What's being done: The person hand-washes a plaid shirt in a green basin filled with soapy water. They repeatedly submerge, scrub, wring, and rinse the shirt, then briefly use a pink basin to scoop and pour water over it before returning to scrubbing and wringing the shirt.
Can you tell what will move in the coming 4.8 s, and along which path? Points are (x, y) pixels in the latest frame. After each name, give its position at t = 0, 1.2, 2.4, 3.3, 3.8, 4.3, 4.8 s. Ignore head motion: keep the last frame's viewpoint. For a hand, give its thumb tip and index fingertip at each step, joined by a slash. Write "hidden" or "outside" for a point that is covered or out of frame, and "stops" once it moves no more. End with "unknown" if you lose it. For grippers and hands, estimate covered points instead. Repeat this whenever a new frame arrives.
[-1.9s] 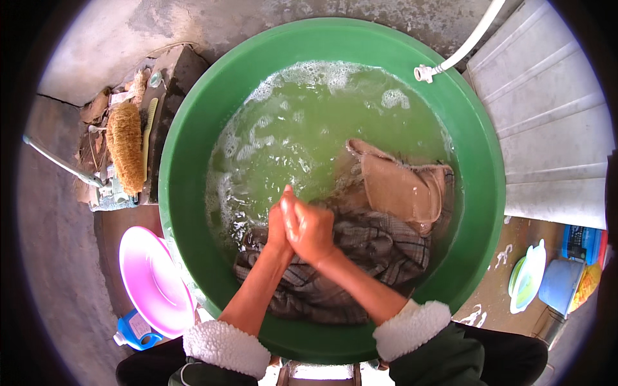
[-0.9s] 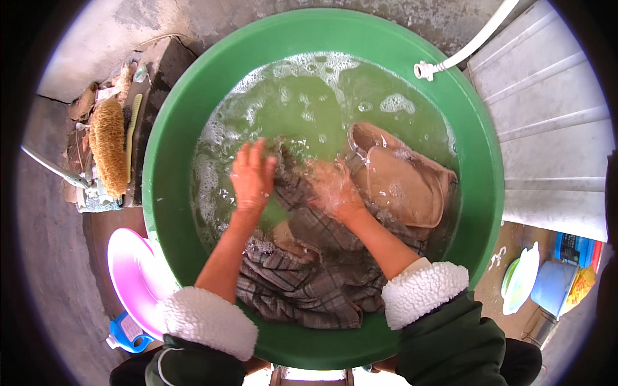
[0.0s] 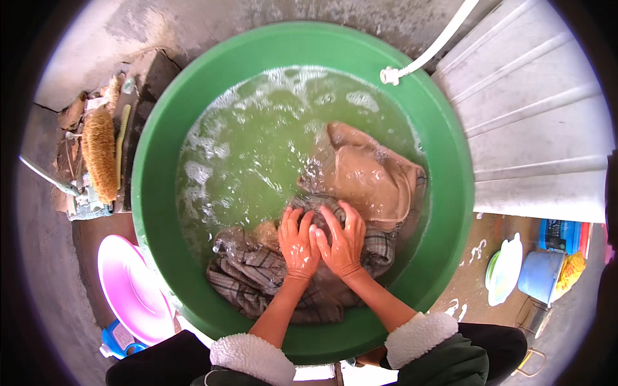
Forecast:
gray plaid shirt with tan lining: (330, 236) (317, 236) (309, 251) (307, 276) (300, 265) (299, 277) (305, 262)
left hand: (314, 227)/(309, 211) (293, 192)/(286, 191) (298, 196)/(282, 176) (300, 227)/(289, 213) (302, 203)/(295, 210) (299, 238)/(292, 235) (299, 198)/(284, 184)
right hand: (316, 231)/(326, 208) (300, 196)/(308, 198) (323, 198)/(324, 167) (322, 255)/(331, 222) (314, 213)/(322, 214) (305, 243)/(309, 229) (329, 193)/(342, 178)

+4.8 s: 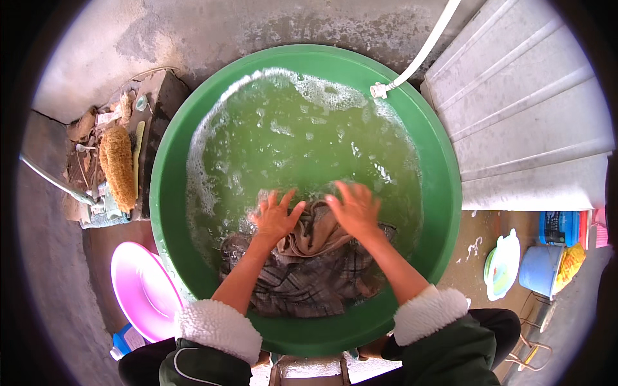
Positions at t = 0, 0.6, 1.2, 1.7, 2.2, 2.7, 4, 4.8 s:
gray plaid shirt with tan lining: (309, 262) (305, 265) (329, 247) (328, 259) (324, 265) (312, 258) (301, 258) (332, 273)
left hand: (302, 204)/(289, 193) (305, 206)/(298, 208) (306, 246)/(280, 214) (302, 261)/(293, 232) (275, 262)/(273, 231) (260, 213)/(251, 213) (329, 297)/(332, 286) (360, 308)/(348, 299)
right hand: (329, 198)/(340, 185) (323, 201)/(331, 197) (404, 200)/(406, 195) (340, 198)/(318, 189) (335, 244)/(326, 214) (347, 263)/(354, 252) (357, 276)/(358, 273) (382, 167)/(378, 160)

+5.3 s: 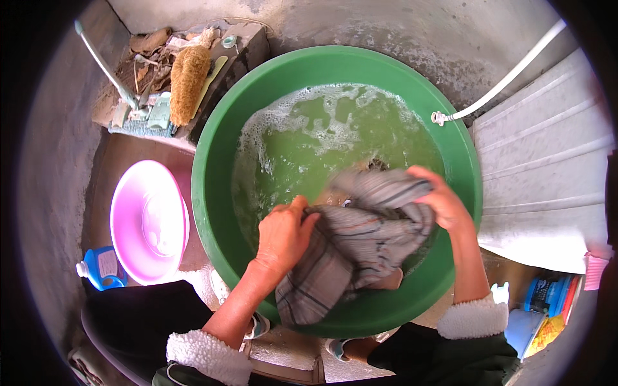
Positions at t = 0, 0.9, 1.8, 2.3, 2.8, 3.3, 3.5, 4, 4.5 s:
gray plaid shirt with tan lining: (352, 241) (337, 232) (331, 241) (326, 241) (321, 246) (322, 236) (316, 225) (327, 237) (318, 235)
left hand: (317, 216)/(304, 208) (312, 196)/(303, 194) (316, 193)/(310, 194) (303, 179)/(299, 178) (303, 194)/(299, 198) (288, 164)/(291, 181) (274, 140)/(302, 162) (306, 226)/(301, 226) (297, 183)/(298, 189)
right hand: (413, 195)/(406, 168) (344, 168)/(349, 169) (321, 189)/(328, 193) (313, 204)/(316, 184) (317, 191)/(324, 191) (320, 180)/(331, 182) (301, 170)/(309, 163) (310, 230)/(321, 210) (318, 179)/(326, 178)

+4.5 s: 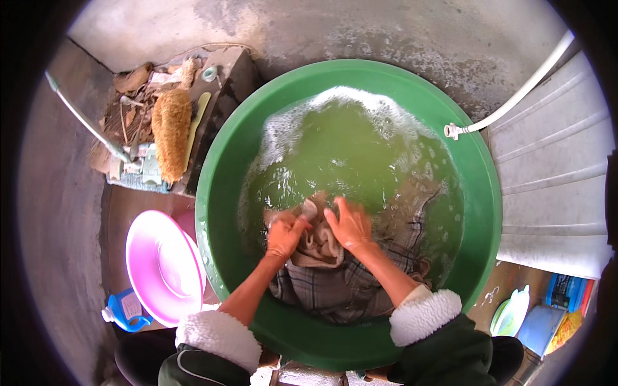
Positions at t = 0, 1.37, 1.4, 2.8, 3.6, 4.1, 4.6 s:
gray plaid shirt with tan lining: (333, 270) (342, 287) (342, 287) (346, 284) (347, 284) (349, 279) (349, 279)
left hand: (306, 221)/(309, 224) (320, 267)/(317, 267) (321, 263)/(318, 266) (310, 228)/(306, 227) (315, 250)/(314, 236) (283, 203)/(279, 200) (362, 225)/(361, 218)
right hand: (327, 213)/(336, 208) (320, 270)/(328, 260) (322, 267)/(330, 258) (323, 227)/(331, 226) (369, 270)/(368, 251) (391, 186)/(385, 177) (369, 209)/(368, 206)

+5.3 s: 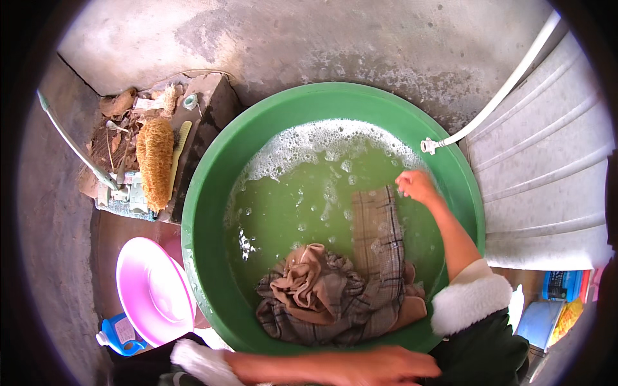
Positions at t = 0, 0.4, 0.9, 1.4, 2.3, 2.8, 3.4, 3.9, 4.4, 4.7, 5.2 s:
left hand: outside/(424, 378) (279, 241)/(283, 226) (253, 265)/(242, 261) (263, 194)/(256, 189) (299, 208)/(302, 194) (251, 164)/(254, 180) (270, 140)/(291, 138) (256, 109)/(272, 102) (214, 89)/(224, 93) (240, 134)/(262, 134) (249, 65)/(273, 67)
right hand: (399, 181)/(400, 184) (417, 192)/(419, 190) (353, 261)/(348, 258) (377, 170)/(375, 165) (334, 179)/(326, 176) (383, 140)/(385, 132) (328, 120)/(321, 119) (296, 99)/(276, 102) (306, 87)/(304, 83) (363, 154)/(364, 148) (265, 79)/(260, 76)

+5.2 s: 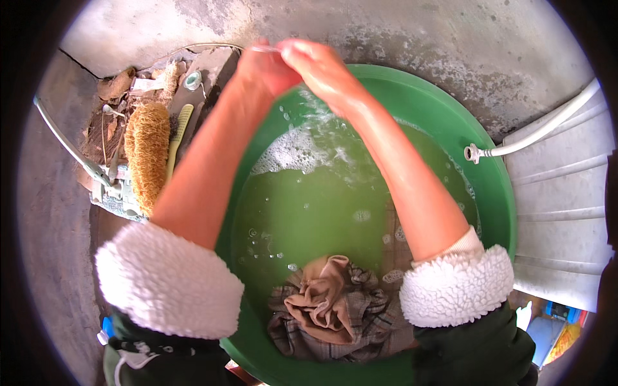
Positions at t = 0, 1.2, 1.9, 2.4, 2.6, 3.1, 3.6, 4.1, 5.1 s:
left hand: (267, 36)/(298, 40) (253, 186)/(266, 201) (248, 186)/(266, 199) (254, 149)/(269, 160) (256, 162)/(268, 170) (257, 181)/(285, 181) (259, 150)/(273, 138) (229, 43)/(236, 54) (273, 123)/(274, 116)
right hand: (288, 54)/(282, 50) (430, 151)/(435, 144) (414, 120)/(417, 121) (326, 110)/(330, 106) (332, 136)/(334, 125) (322, 138)/(327, 125) (303, 131)/(285, 129) (299, 34)/(308, 36) (395, 168)/(401, 148)

